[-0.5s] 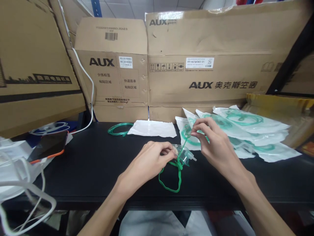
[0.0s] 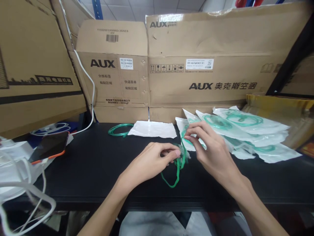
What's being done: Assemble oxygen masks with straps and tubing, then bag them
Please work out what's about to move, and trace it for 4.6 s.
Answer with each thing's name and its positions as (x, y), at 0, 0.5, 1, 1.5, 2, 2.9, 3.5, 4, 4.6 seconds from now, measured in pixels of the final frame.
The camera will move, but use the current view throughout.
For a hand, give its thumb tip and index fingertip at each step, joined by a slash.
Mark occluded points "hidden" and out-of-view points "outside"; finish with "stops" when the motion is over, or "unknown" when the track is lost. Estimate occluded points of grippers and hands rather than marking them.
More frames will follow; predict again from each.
clear oxygen mask with green strap: (181, 156) (173, 160) (178, 148) (192, 131) (174, 141) (182, 137) (178, 141) (199, 133) (171, 170)
coiled green tubing: (121, 130) (121, 130) (121, 130) (121, 130) (121, 130) (120, 127) (116, 145) (148, 173) (152, 168)
left hand: (181, 152)/(182, 158) (175, 142)/(175, 154) (169, 131)/(172, 145) (153, 132)/(154, 132) (170, 135)/(168, 154) (134, 136)/(134, 131) (126, 153)/(122, 155) (159, 156)/(163, 157) (159, 159)/(166, 161)
right hand: (190, 135)/(187, 139) (181, 145)/(174, 135) (179, 151)/(172, 141) (194, 131)/(191, 126) (174, 148)/(169, 133) (176, 139)/(176, 132) (173, 143)/(174, 135) (195, 134)/(202, 143) (161, 185)/(162, 176)

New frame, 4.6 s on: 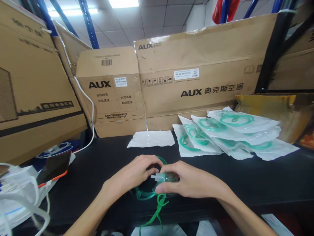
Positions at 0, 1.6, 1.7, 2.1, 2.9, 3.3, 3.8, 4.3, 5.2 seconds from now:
clear oxygen mask with green strap: (167, 180) (204, 146) (199, 154) (172, 166) (203, 136) (180, 152) (176, 158) (176, 159) (174, 160)
coiled green tubing: (150, 180) (159, 185) (158, 184) (156, 184) (162, 188) (159, 189) (152, 187) (151, 186) (153, 182)
left hand: (158, 170)/(164, 170) (167, 164)/(169, 164) (166, 163)/(168, 164) (161, 164)/(163, 160) (164, 168)/(164, 167) (160, 161)/(162, 160) (159, 158)/(161, 158) (161, 158)/(163, 159) (162, 152)/(166, 155)
right hand: (157, 195)/(160, 186) (201, 136)/(192, 148) (189, 147)/(188, 153) (164, 174)/(165, 163) (196, 138)/(201, 139) (171, 159)/(174, 151) (167, 164)/(172, 159) (167, 166)/(169, 159) (172, 151)/(177, 166)

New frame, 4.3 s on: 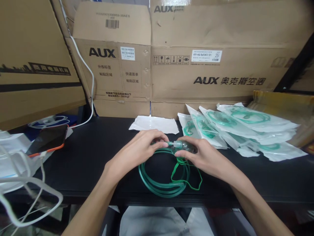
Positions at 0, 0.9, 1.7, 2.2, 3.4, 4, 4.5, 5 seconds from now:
clear oxygen mask with green strap: (184, 147) (184, 147) (183, 139) (183, 136) (169, 143) (177, 147) (186, 161) (185, 153)
coiled green tubing: (164, 172) (166, 169) (166, 171) (166, 168) (162, 171) (166, 173) (172, 193) (185, 190)
left hand: (168, 144)/(169, 145) (170, 137)/(175, 141) (170, 137)/(174, 141) (169, 136)/(171, 143) (155, 149)/(157, 141) (160, 146)/(163, 145) (164, 162)/(166, 162) (169, 167)/(167, 164)
right hand: (174, 153)/(174, 146) (185, 138)/(187, 154) (183, 141)/(178, 133) (185, 141)/(178, 130) (191, 159)/(186, 148) unknown

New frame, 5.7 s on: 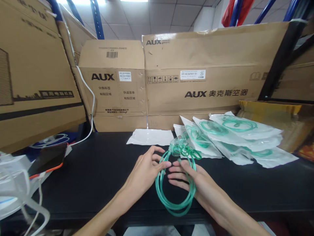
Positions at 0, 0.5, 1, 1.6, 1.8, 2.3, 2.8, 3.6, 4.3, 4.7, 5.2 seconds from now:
clear oxygen mask with green strap: (179, 148) (185, 156) (197, 158) (192, 169) (190, 172) (178, 173) (168, 171) (165, 160) (159, 159) (155, 158) (151, 157)
coiled green tubing: (176, 184) (180, 188) (200, 202) (207, 211) (206, 214) (201, 219) (197, 199) (198, 188) (187, 195) (183, 184) (173, 179)
white and clear packaging pouch: (151, 137) (151, 137) (151, 137) (151, 150) (150, 151) (150, 152) (151, 156) (147, 162) (145, 164) (144, 163) (149, 161)
left hand: (171, 162)/(165, 155) (175, 183)/(179, 176) (174, 140)/(170, 144) (164, 172)/(155, 170) (157, 170)/(158, 165) (162, 158)/(160, 165) (157, 154)/(159, 159) (175, 161)/(187, 158) (179, 165)/(191, 164) (170, 160)/(180, 159) (177, 161)/(184, 164)
right hand: (179, 158)/(175, 165) (172, 156)/(171, 159) (183, 162)/(181, 164) (179, 181)/(177, 184) (181, 188)/(177, 191) (178, 189)/(178, 207) (170, 169)/(178, 186) (168, 168)/(169, 173) (176, 164)/(173, 173) (191, 171)/(189, 162) (188, 179)/(182, 168)

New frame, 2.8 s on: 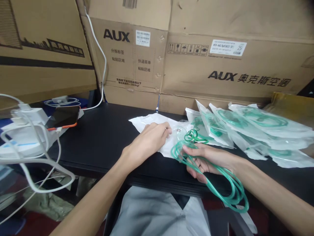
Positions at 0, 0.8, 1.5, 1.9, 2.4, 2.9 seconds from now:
clear oxygen mask with green strap: (183, 147) (180, 136) (171, 135) (168, 134) (164, 132) (163, 127)
coiled green tubing: (213, 177) (214, 168) (198, 172) (193, 162) (184, 156) (167, 131)
white and clear packaging pouch: (160, 132) (158, 136) (157, 137) (154, 136) (161, 135) (165, 135)
left hand: (169, 131)/(169, 136) (190, 139)/(203, 139) (193, 144)/(205, 146) (183, 138)/(193, 139) (191, 140)/(198, 144) (199, 149)/(208, 138)
right hand: (181, 147)/(187, 163) (179, 145)/(179, 150) (187, 144)/(182, 151) (203, 152)/(198, 145) (198, 159)/(192, 149) (185, 152)/(185, 148)

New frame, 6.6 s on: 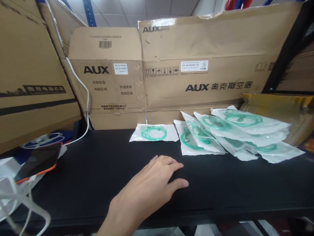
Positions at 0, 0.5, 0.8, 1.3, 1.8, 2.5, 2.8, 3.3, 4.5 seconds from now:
coiled green tubing: (154, 133) (154, 133) (154, 133) (154, 133) (147, 131) hidden hidden hidden hidden
white and clear packaging pouch: (154, 133) (154, 133) (154, 133) (154, 133) (148, 131) (225, 101) (242, 105) (259, 112) (255, 112)
left hand: (187, 182)/(183, 167) (186, 182)/(185, 167) (187, 189)/(184, 171) (186, 188)/(186, 172) (176, 187)/(174, 168) (176, 187)/(175, 169) (175, 185)/(174, 168) (175, 186)/(175, 168) (176, 185)/(177, 169)

